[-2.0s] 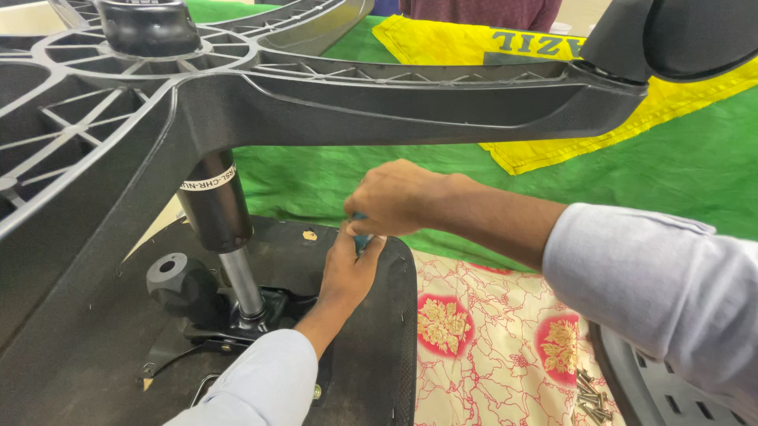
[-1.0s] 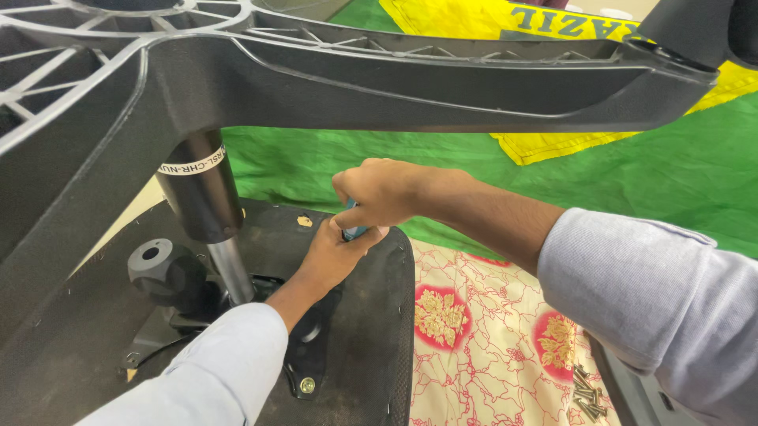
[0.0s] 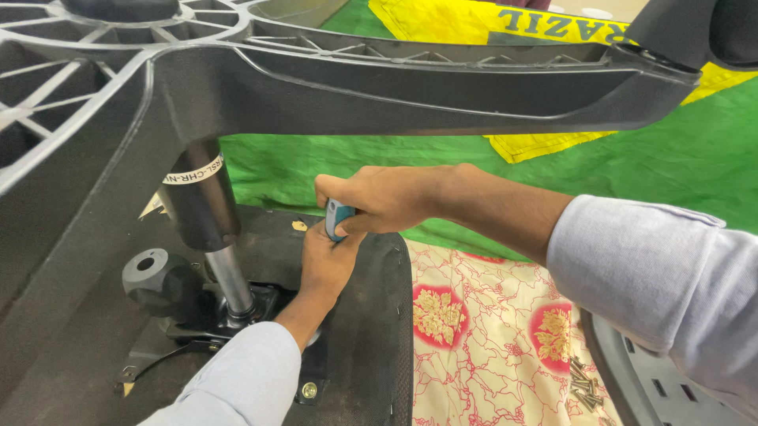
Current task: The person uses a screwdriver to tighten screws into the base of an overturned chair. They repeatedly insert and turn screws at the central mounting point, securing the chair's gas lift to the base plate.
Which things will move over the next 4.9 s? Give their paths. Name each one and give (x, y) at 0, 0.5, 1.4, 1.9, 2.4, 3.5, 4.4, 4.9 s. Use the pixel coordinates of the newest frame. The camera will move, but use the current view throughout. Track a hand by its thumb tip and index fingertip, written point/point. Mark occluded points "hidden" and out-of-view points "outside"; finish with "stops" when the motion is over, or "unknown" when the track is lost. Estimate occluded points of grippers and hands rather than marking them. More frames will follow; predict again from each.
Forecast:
teal-handled screwdriver: (338, 222) (333, 220) (342, 208) (343, 209) (349, 217) (326, 235) (333, 238) (489, 274)
left hand: (364, 226)/(362, 238) (365, 244)/(361, 250) (386, 230)/(378, 216) (373, 222)/(368, 230) (380, 231)/(379, 216) (343, 263)/(332, 253) (347, 265)/(346, 246) (326, 290)/(329, 276)
right hand: (340, 235)/(328, 208) (319, 232)/(346, 201) (338, 220)/(364, 198) (334, 215)/(366, 202) (353, 213)/(365, 195) (314, 227)/(316, 202) (323, 223)/(334, 198) (530, 281)/(519, 282)

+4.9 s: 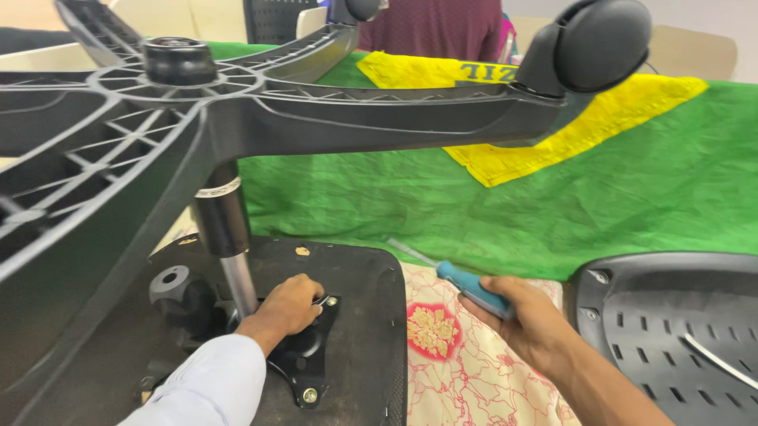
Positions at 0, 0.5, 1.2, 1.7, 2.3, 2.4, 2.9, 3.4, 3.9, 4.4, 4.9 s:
teal-handled screwdriver: (456, 276) (504, 347) (594, 400) (570, 347) (563, 346) (567, 346) (555, 347) (591, 351) (545, 344) (424, 333) (323, 333)
small metal screw: hidden hidden hidden hidden hidden hidden hidden hidden hidden (396, 327) (294, 331)
left hand: (319, 307)/(321, 294) (311, 301)/(314, 300) (324, 316)/(329, 298) (326, 316)/(330, 296) (330, 327)/(329, 296) (329, 332)/(331, 296) (327, 335)/(327, 295) (329, 335)/(329, 295) (326, 331)/(324, 296) (283, 325)/(284, 293) (218, 294)/(228, 287)
right hand: (489, 278)/(482, 280) (521, 374)/(505, 355) (573, 402)/(577, 401) (553, 362)/(561, 347) (552, 359)/(557, 350) (552, 359)/(556, 352) (545, 360)/(548, 347) (565, 348)/(564, 349) (522, 343)/(521, 345) (403, 330)/(402, 332) (303, 331)/(302, 335)

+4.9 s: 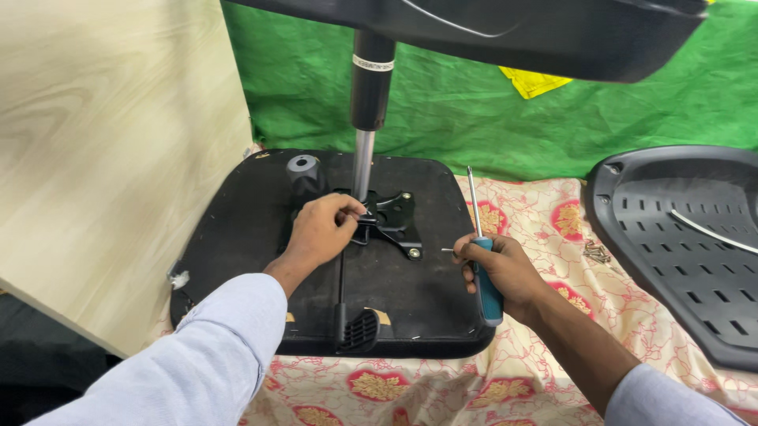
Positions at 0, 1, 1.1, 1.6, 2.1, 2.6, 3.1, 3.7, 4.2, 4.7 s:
teal-handled screwdriver: (483, 248) (349, 232) (345, 227) (339, 234) (332, 248) (330, 230) (373, 209) (369, 194) (371, 200) (383, 229)
small metal screw: (449, 250) (323, 246) (318, 244) (317, 255) (318, 264) (304, 229) (316, 209) (326, 192) (324, 194) (318, 195)
left hand: (350, 219)/(356, 213) (297, 247)/(309, 244) (292, 245)/(302, 241) (290, 254)/(300, 250) (304, 262)/(312, 250) (315, 239)/(318, 222) (332, 194)/(331, 195) (327, 189)/(331, 194) (327, 187)/(331, 190) (324, 189)/(328, 181)
right hand: (460, 248)/(457, 253) (331, 247)/(333, 246) (330, 245)/(331, 244) (328, 254)/(327, 253) (321, 265)/(325, 259) (308, 242)/(322, 235) (341, 219)/(364, 190) (324, 213)/(339, 183) (331, 215)/(345, 182) (345, 233)/(370, 199)

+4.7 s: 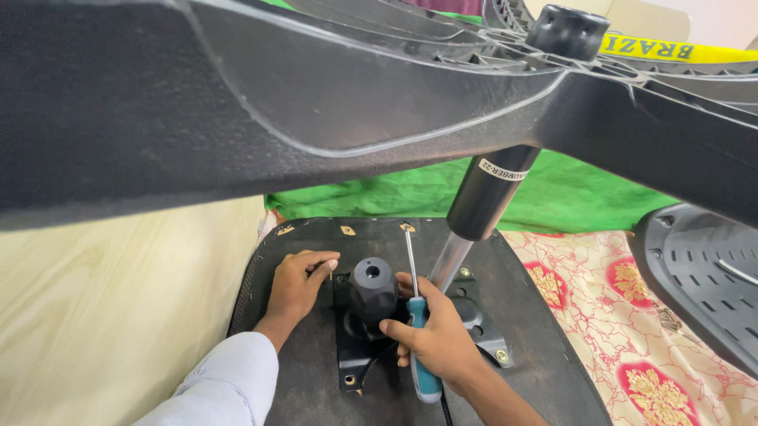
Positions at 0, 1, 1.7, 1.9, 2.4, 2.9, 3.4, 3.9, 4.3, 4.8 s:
teal-handled screwdriver: (418, 312) (418, 314) (416, 310) (408, 308) (408, 307) (412, 303) (378, 266) (348, 197) (367, 217) (369, 229)
left hand: (336, 263)/(339, 253) (343, 287)/(340, 266) (343, 283)/(342, 266) (344, 279)/(344, 258) (341, 283)/(339, 251) (341, 281)/(340, 252) (339, 288)/(338, 256) (338, 291)/(330, 252) (341, 296)/(336, 258) (343, 297)/(329, 249)
right hand: (381, 323)/(396, 277) (382, 326)/(390, 293) (383, 320)/(390, 286) (379, 320)/(394, 278) (389, 312)/(388, 280) (400, 336)/(397, 263) (392, 273)/(387, 264) (348, 176)/(377, 146) (359, 212)/(383, 175) (366, 203)/(390, 167)

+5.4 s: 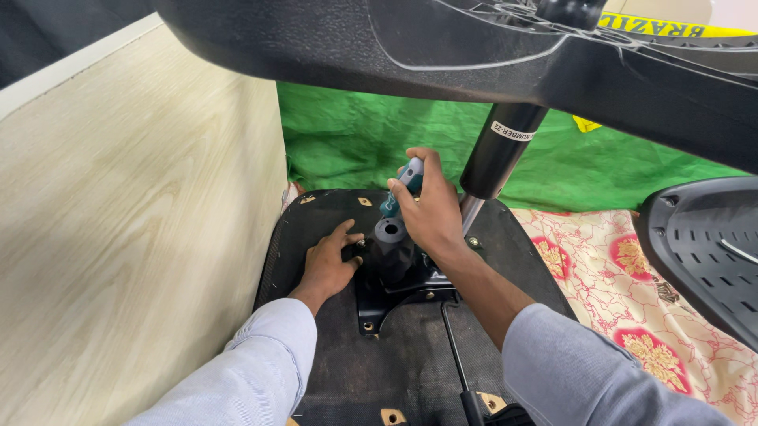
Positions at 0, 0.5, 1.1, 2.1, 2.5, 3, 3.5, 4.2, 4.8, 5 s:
teal-handled screwdriver: (394, 199) (394, 202) (394, 201) (380, 192) (371, 188) (366, 187) (371, 182) (363, 180) (361, 176) (364, 170)
left hand: (360, 261)/(352, 220) (359, 261)/(351, 220) (358, 260)/(351, 221) (360, 261)/(361, 234) stops
right hand: (391, 181)/(409, 153) (390, 186)/(409, 157) (393, 187)/(412, 160) (386, 175)/(388, 136) (368, 169)/(371, 130) (355, 169)/(361, 141) (366, 161)/(383, 117) (351, 169)/(362, 132) (350, 169)/(363, 134) (359, 160)/(368, 126)

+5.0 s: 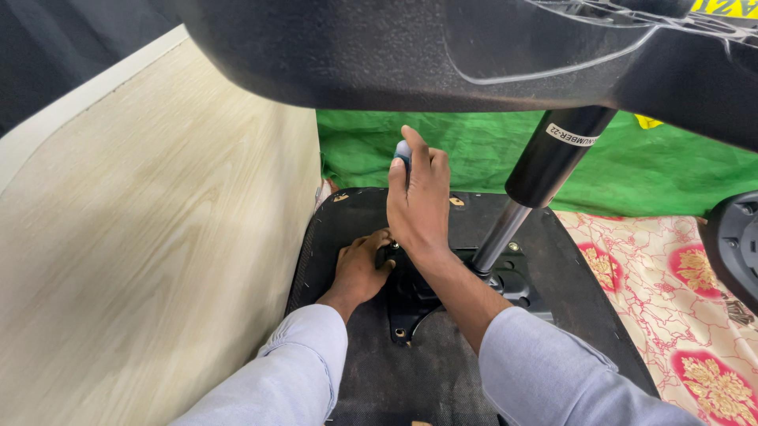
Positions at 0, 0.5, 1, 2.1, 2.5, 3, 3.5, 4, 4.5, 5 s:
teal-handled screwdriver: (400, 172) (403, 173) (400, 181) (404, 185) (392, 190) (400, 182) (414, 178) (407, 183) (412, 187) (406, 185)
left hand: (392, 263)/(389, 232) (391, 263)/(391, 234) (390, 265)/(390, 235) (391, 277)/(389, 229) stops
right hand: (395, 162)/(406, 126) (391, 168)/(399, 134) (390, 169)/(400, 135) (399, 163)/(409, 136) (393, 166)/(396, 135) (399, 164)/(405, 136) (406, 165)/(414, 138) (408, 163)/(421, 133) (417, 161)/(435, 141) (411, 163)/(419, 128)

